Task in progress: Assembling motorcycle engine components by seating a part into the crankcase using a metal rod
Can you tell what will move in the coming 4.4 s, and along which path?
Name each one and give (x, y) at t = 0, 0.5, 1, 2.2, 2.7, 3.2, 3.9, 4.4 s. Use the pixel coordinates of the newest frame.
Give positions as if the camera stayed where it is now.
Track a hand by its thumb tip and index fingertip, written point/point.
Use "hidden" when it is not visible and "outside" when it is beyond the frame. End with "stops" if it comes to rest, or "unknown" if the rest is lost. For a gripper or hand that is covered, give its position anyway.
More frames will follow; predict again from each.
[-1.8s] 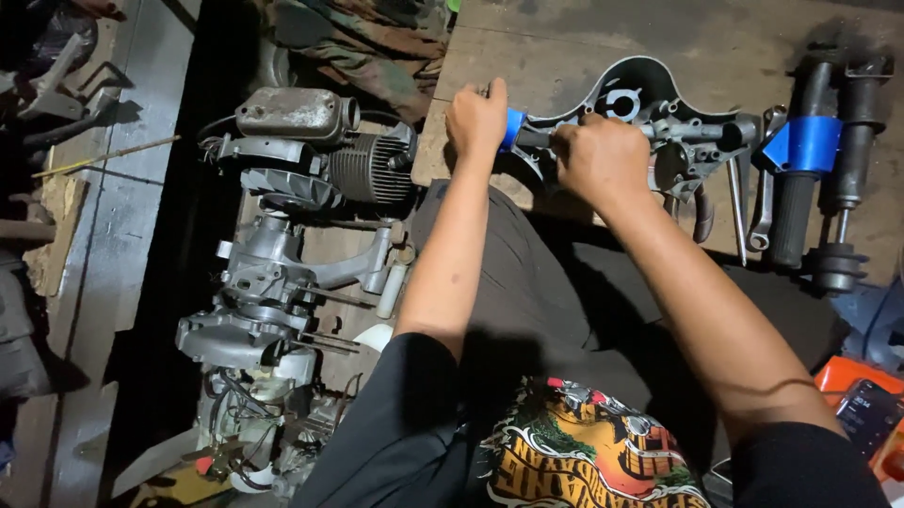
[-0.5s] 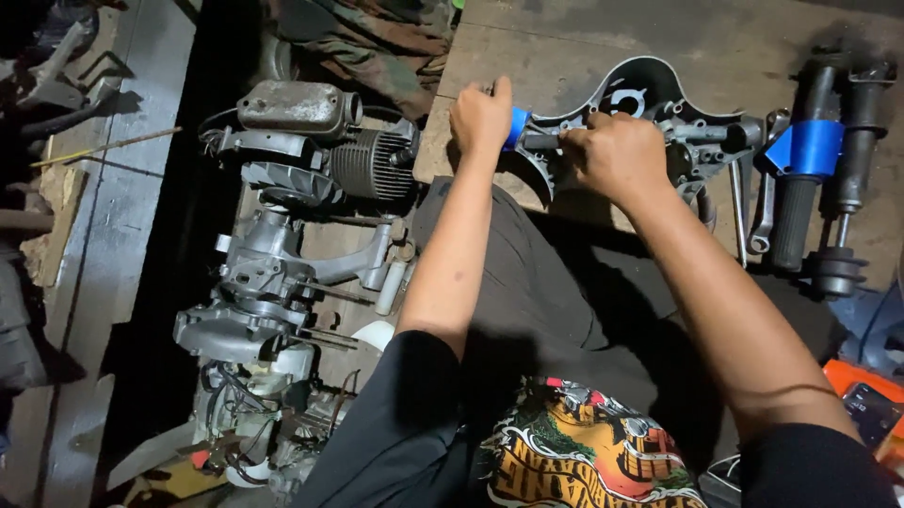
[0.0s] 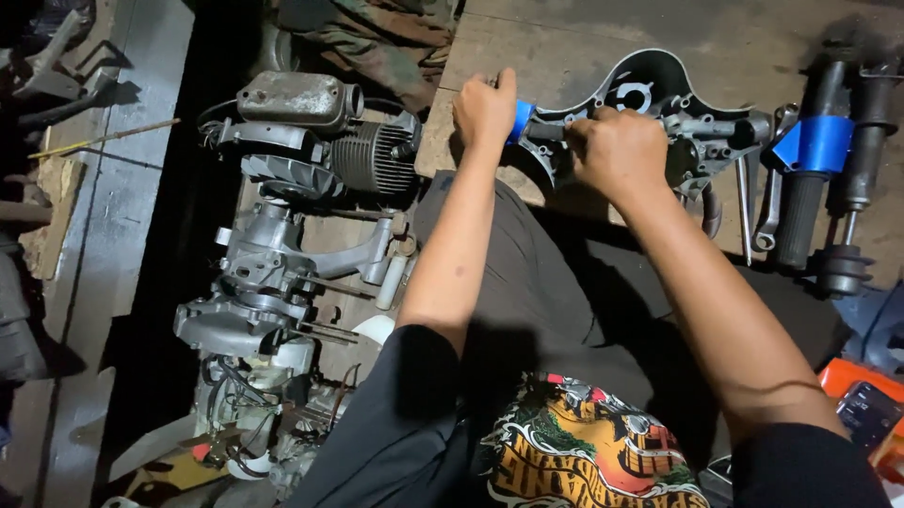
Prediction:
right hand: (578, 135)/(581, 125) (579, 138)/(580, 125) (579, 142)/(580, 131) (576, 154)/(581, 144) (574, 150)/(581, 148) (583, 148)/(586, 136) stops

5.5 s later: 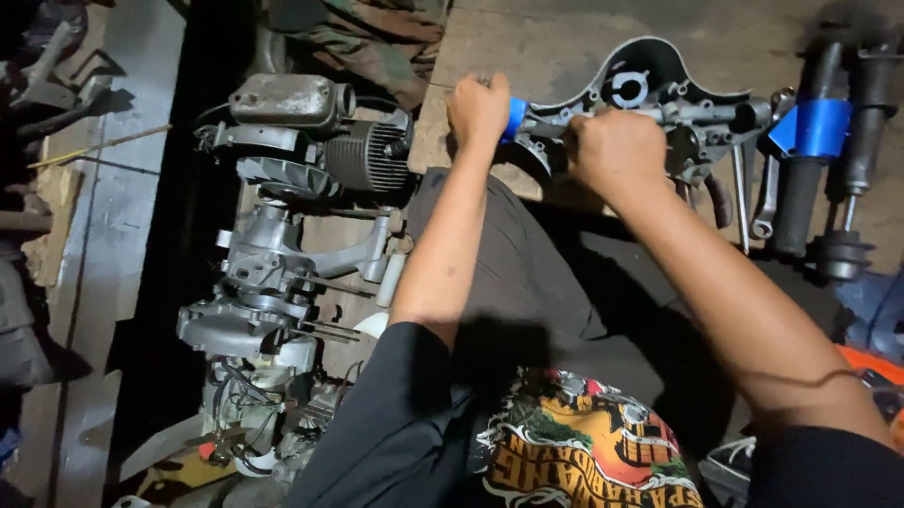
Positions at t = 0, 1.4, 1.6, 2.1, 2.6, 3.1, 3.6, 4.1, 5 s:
grey metal handlebar housing with blue collar: (644, 111) (638, 113) (639, 112) (636, 114) (622, 113) (634, 113) (644, 96) stops
flat metal file: (558, 133) (550, 129) (553, 132) (547, 136) (567, 178) (567, 212) (657, 211) (623, 197) (632, 186)
left hand: (497, 76)/(489, 84) (497, 75)/(488, 87) (497, 77)/(490, 84) (494, 79)/(489, 87) (492, 106)/(482, 99) (509, 108)/(505, 109) (540, 146)/(528, 153) (554, 160)/(541, 165) (554, 158)/(546, 163)
right hand: (575, 135)/(591, 136) (568, 135)/(582, 135) (577, 144)/(586, 137) (571, 144)/(578, 144) (585, 196)/(580, 161) (589, 234)/(558, 195) (623, 179)/(623, 176) (598, 181)/(603, 174) (599, 172)/(600, 169)

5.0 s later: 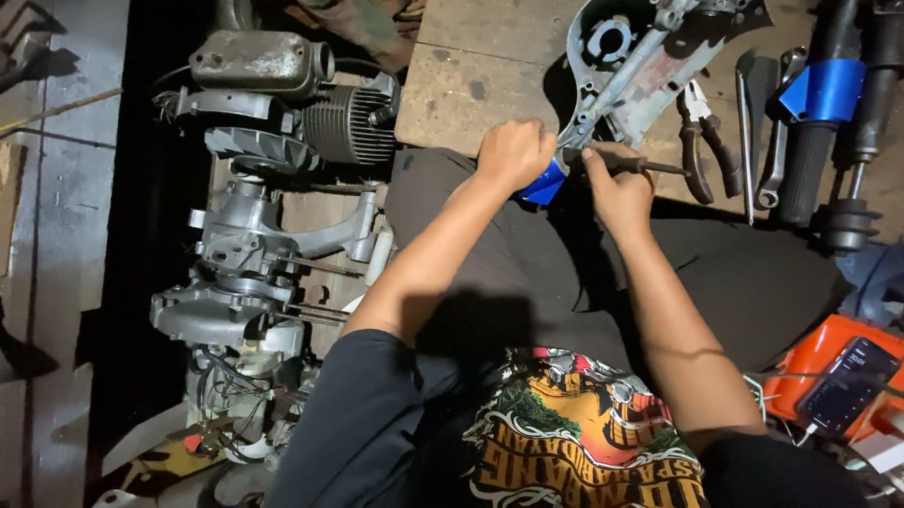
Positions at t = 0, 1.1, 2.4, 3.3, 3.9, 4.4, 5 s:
grey metal handlebar housing with blue collar: (636, 62) (634, 62) (637, 62) (652, 32) (648, 51) (641, 57) (644, 60)
flat metal file: (626, 164) (614, 140) (584, 133) (592, 113) (572, 137) stops
right hand: (592, 149)/(593, 147) (577, 148)/(582, 147) (573, 147)/(596, 150) (582, 130)/(600, 130) (569, 157)/(588, 154) (574, 154)/(590, 154) (577, 155)/(592, 154)

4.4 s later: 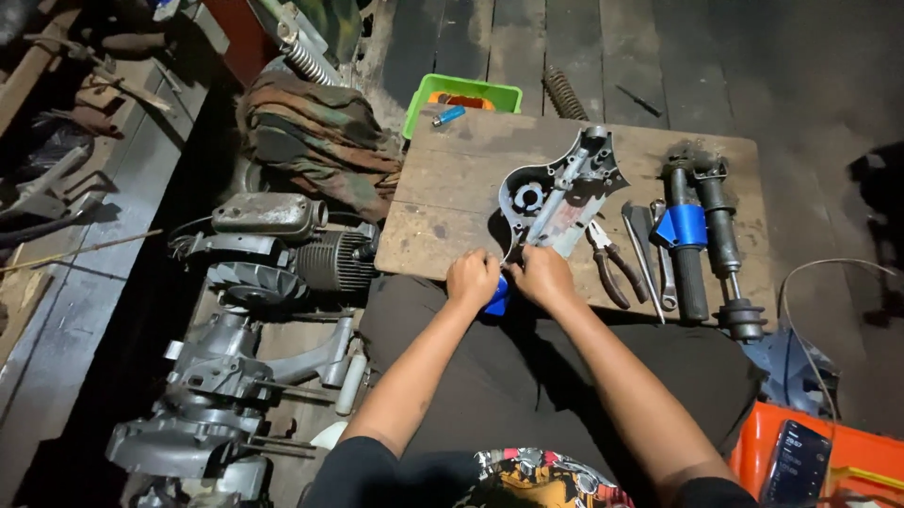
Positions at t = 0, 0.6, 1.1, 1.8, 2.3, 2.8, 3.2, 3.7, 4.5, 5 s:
left hand: (488, 256)/(485, 263) (491, 258)/(487, 264) (491, 257)/(486, 265) (493, 247)/(488, 257) (495, 239)/(487, 250) stops

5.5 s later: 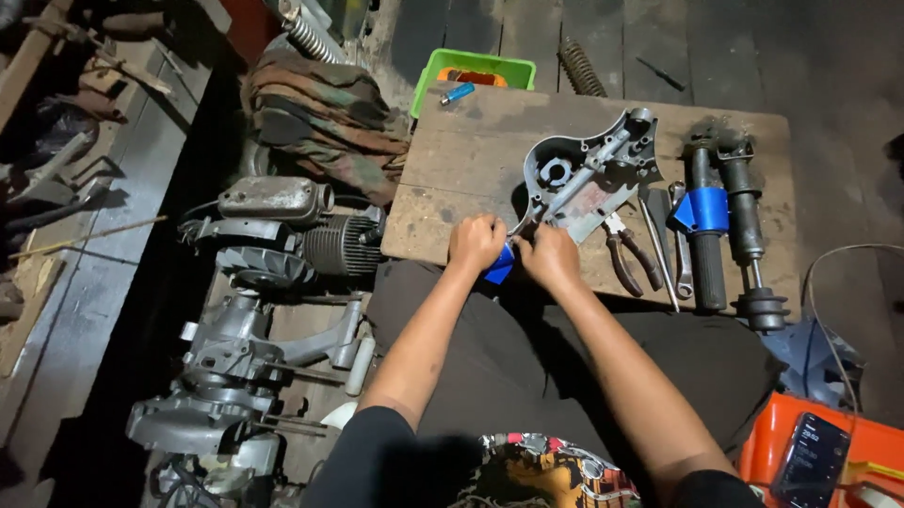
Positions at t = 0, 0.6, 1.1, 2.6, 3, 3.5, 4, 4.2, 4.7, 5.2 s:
flat metal file: hidden (626, 229) (580, 243) (592, 241) (610, 239) (603, 247) (599, 247) (602, 246) (564, 261) (581, 236)
left hand: (498, 221)/(492, 231) (499, 220)/(491, 231) (501, 221)/(491, 231) (547, 232)/(521, 173) stops
right hand: (521, 244)/(533, 244) (604, 217)/(606, 209) (573, 222)/(578, 212) (578, 219)/(584, 209) (605, 216)/(610, 202) (600, 217)/(607, 201) (601, 222)/(599, 206) (603, 224)/(605, 209) (562, 267)/(561, 234) (578, 249)/(587, 225)

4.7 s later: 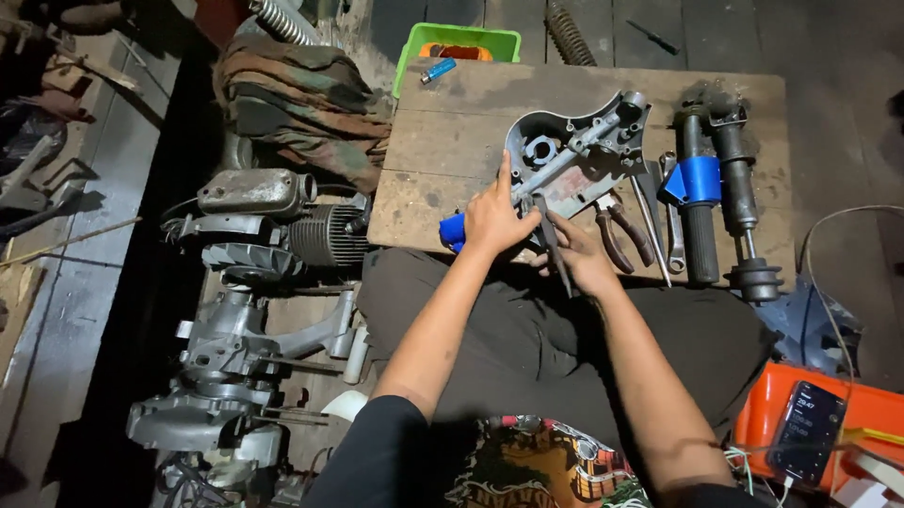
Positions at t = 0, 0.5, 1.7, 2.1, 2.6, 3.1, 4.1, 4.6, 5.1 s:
flat metal file: (552, 243) (569, 216) (569, 199) (568, 199) (570, 194) (563, 176) (564, 204) stops
left hand: (532, 212)/(503, 151) (533, 212)/(504, 151) (533, 214)/(535, 174) stops
right hand: (551, 249)/(548, 215) (566, 229)/(575, 203) (569, 218)/(576, 193) (570, 218)/(576, 194) (572, 211)/(576, 191) (564, 197)/(593, 146) (565, 221)/(573, 193) stops

